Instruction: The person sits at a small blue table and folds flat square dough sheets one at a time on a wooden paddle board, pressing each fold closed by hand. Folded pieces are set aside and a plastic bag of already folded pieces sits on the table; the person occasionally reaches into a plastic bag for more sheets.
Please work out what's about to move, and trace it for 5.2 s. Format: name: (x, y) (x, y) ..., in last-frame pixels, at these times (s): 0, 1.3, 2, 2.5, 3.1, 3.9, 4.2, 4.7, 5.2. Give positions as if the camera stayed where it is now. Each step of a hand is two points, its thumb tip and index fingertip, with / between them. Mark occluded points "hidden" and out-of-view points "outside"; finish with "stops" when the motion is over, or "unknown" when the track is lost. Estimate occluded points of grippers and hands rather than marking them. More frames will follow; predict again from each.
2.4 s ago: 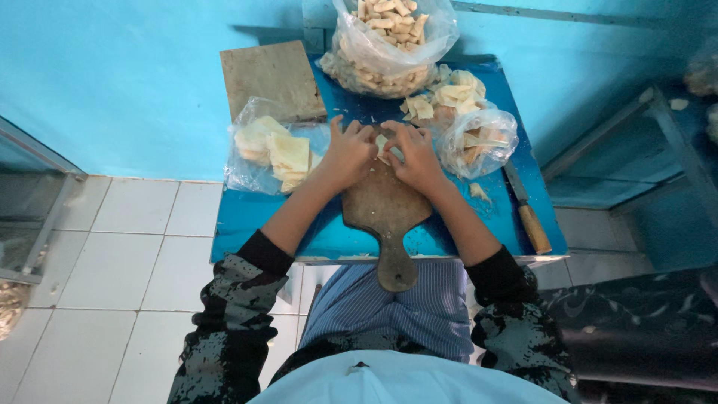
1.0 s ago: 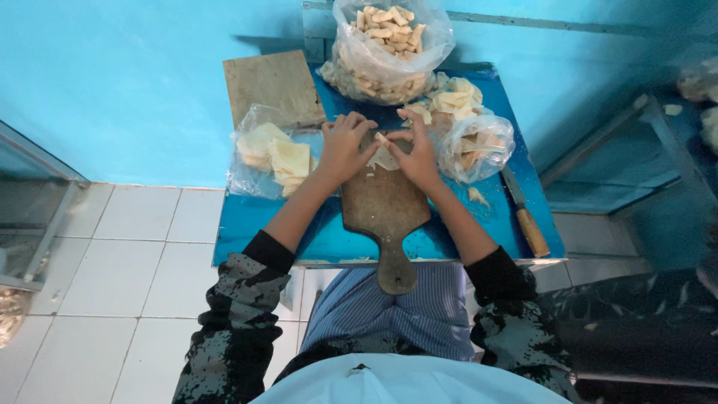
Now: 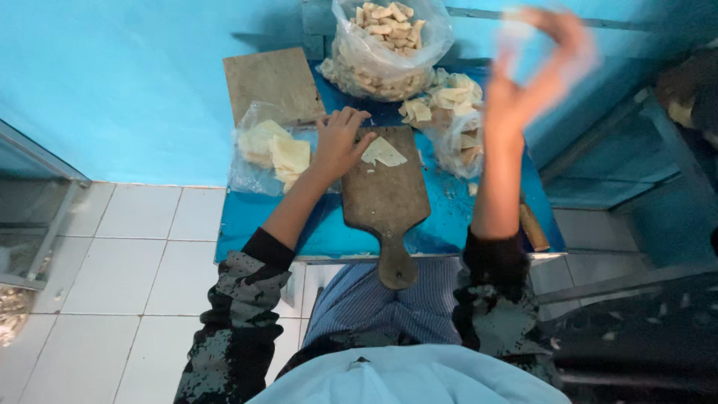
small white spoon: hidden (484, 133) (476, 121) (482, 130) (498, 139) (409, 143) (403, 149) (408, 140) (475, 144)
left hand: (373, 137)/(368, 116) (370, 149)/(369, 133) (371, 151)/(369, 135) (373, 160)/(369, 140) (376, 165)/(369, 155) (366, 160)/(358, 146) (369, 156)/(364, 150) (376, 154)/(374, 149) (378, 158)/(378, 155)
right hand: (507, 40)/(556, 16) (480, 128)/(488, 112) (491, 129)/(491, 109) (500, 129)/(503, 108) (527, 129)/(536, 110) (426, 135)/(436, 121) (414, 149)/(418, 142) (427, 150)/(426, 145) (494, 130)/(518, 109)

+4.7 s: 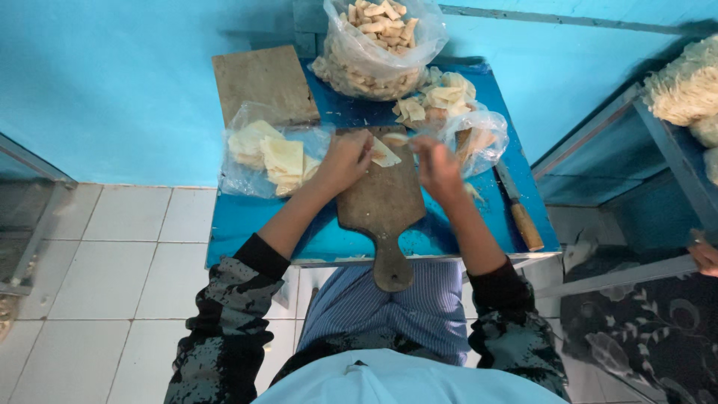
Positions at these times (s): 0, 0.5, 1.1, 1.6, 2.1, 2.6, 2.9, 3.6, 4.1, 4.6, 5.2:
dough wrapper with filling: (383, 154) (382, 154) (380, 151) (378, 145) (379, 147) (378, 144) (375, 146) (370, 143) (374, 145) (374, 141) (374, 137)
small white spoon: (402, 139) (468, 142) (476, 140) stops
left hand: (370, 153)/(367, 148) (372, 157)/(372, 154) (369, 160)/(370, 155) (374, 155)/(374, 152) (375, 152)/(375, 149) (374, 153)/(374, 148) (372, 143)/(376, 142) (373, 153)/(371, 149) (366, 147)/(371, 146) (370, 143)/(374, 133) (369, 141)/(375, 133)
right hand: (420, 148)/(420, 143) (487, 128)/(510, 107) (395, 154)/(399, 131) (381, 146)/(383, 126) (386, 157)/(384, 128) (382, 144)/(383, 119) (379, 146)/(375, 119) (376, 152)/(374, 131) (385, 147)/(377, 117) (379, 150)/(373, 125) (381, 142)/(372, 113)

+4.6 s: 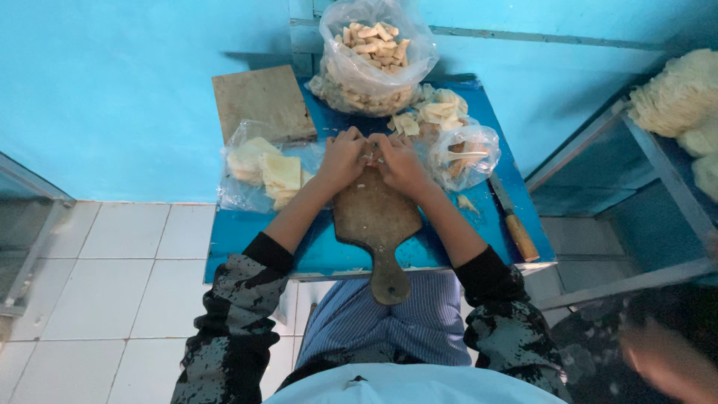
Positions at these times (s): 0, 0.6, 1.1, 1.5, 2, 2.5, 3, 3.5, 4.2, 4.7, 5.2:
stack of square dough sheets: (282, 172) (282, 172) (282, 172) (282, 172) (287, 172) (292, 173) (291, 189) (354, 156) (362, 150) (340, 132) (356, 140)
thin square dough sheet: hidden hidden hidden hidden hidden hidden hidden hidden (386, 136) (375, 148) (372, 167)
left hand: (367, 158)/(371, 148) (367, 156)/(372, 148) (365, 151)/(373, 147) (363, 140)/(369, 127) (315, 98)/(322, 89) (299, 178)/(290, 158) (299, 186)/(298, 166) (363, 134)/(360, 133) (358, 151)/(367, 139) (333, 125)/(340, 111) (359, 138)/(362, 123)
right hand: (377, 164)/(370, 140) (379, 157)/(369, 129) (376, 152)/(370, 126) (375, 149)/(368, 117) (412, 132)/(415, 119) (413, 92)/(427, 48) (385, 142)/(387, 117) (359, 173)/(374, 140) (398, 133)/(411, 110) (381, 152)/(372, 130) (381, 150)/(391, 129)

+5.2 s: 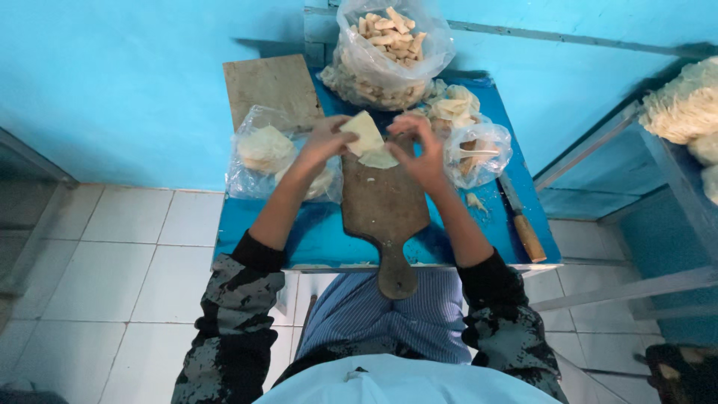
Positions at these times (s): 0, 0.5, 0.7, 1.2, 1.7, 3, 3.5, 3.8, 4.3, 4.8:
stack of square dough sheets: (362, 132) (374, 136) (371, 137) (363, 136) (351, 123) (376, 139) (377, 136) (375, 138) (368, 142) (339, 159)
thin square dough sheet: hidden hidden hidden (412, 131) (373, 161) (381, 170) stops
thin square dough sheet: hidden hidden hidden hidden hidden hidden hidden hidden (391, 128) (415, 124)
left hand: (364, 130)/(367, 116) (379, 145)/(379, 132) (382, 143)/(376, 130) (363, 131)/(365, 119) (346, 118)/(349, 105) (381, 149)/(384, 128) (377, 132)/(380, 129) (380, 141)/(381, 128) (376, 132)/(376, 121) (352, 94)/(369, 128)
right hand: (385, 144)/(397, 122) (380, 144)/(389, 119) (374, 152)/(385, 119) (428, 113)/(439, 98) (381, 171)/(377, 145) (381, 148)/(395, 127) (378, 150)/(394, 127) (384, 144)/(397, 125) (399, 129)/(416, 111) (425, 118)/(440, 107)

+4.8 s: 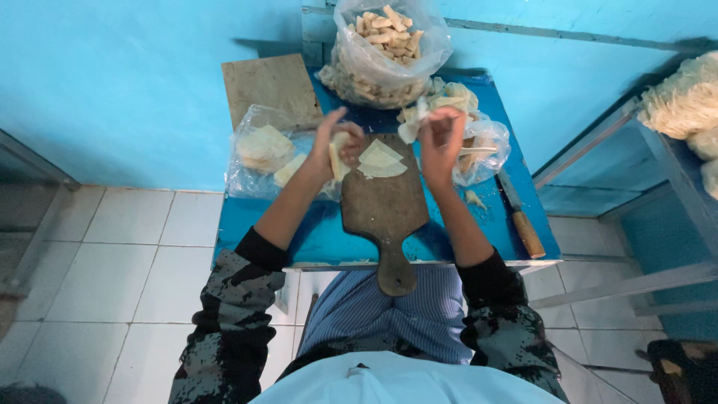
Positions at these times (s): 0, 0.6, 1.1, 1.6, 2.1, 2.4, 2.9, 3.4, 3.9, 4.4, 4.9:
stack of square dough sheets: (338, 158) (348, 177) (353, 192) (363, 170) (382, 142) (378, 135) (370, 133) (376, 136) (335, 128) (314, 152) (314, 152)
thin square dough sheet: (413, 122) (383, 151) (382, 172) (381, 180) stops
thin square dough sheet: hidden hidden hidden hidden hidden hidden (393, 135) (386, 143) (408, 141) (397, 145) (383, 132)
left hand: (350, 93)/(367, 127) (381, 144)/(381, 143) (369, 183)/(370, 167) (383, 139)/(363, 141) (379, 128)/(383, 134) (385, 135)/(381, 138) (363, 120)/(362, 129) (381, 125)/(376, 128) (345, 122)/(334, 115) (391, 149)/(387, 146) (384, 139)/(384, 138)
right hand: (423, 116)/(437, 105) (393, 151)/(398, 119) (389, 173)/(392, 140) (384, 149)/(390, 125) (393, 140)/(410, 109) (379, 149)/(399, 118) (408, 130)/(423, 113) (390, 130)/(402, 115) (411, 129)/(430, 106) (403, 131)/(414, 112) (382, 149)/(404, 111)

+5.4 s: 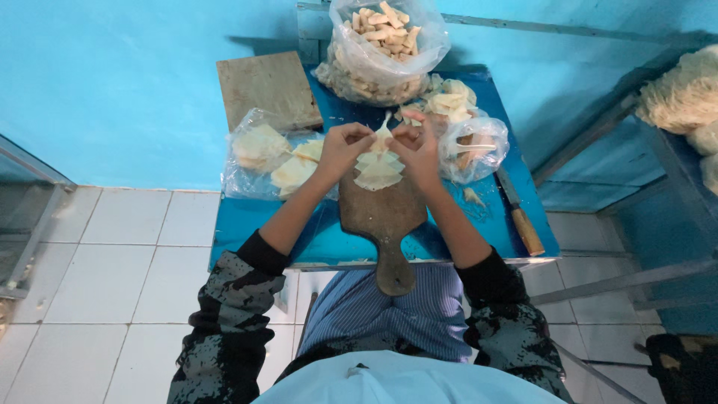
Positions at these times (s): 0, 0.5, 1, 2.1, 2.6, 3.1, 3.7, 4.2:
thin square dough sheet: (385, 134) (394, 133) (382, 146) (380, 166) (376, 178) (378, 193) stops
thin square dough sheet: (377, 141) (356, 133) (367, 159) hidden hidden (370, 154) (378, 161) (382, 185)
left hand: (378, 133)/(378, 134) (345, 104)/(343, 114) (375, 125)/(379, 144) (378, 167)/(371, 167) (367, 196)/(356, 187) (366, 161)/(375, 145) (377, 155)/(374, 150) (370, 190)/(369, 174)
right hand: (383, 139)/(402, 105) (406, 125)/(417, 105) (391, 137)/(399, 124) (392, 161)/(390, 132) (387, 189)/(382, 161) (386, 166)/(379, 138) (389, 156)/(394, 121) (393, 192)/(382, 158)

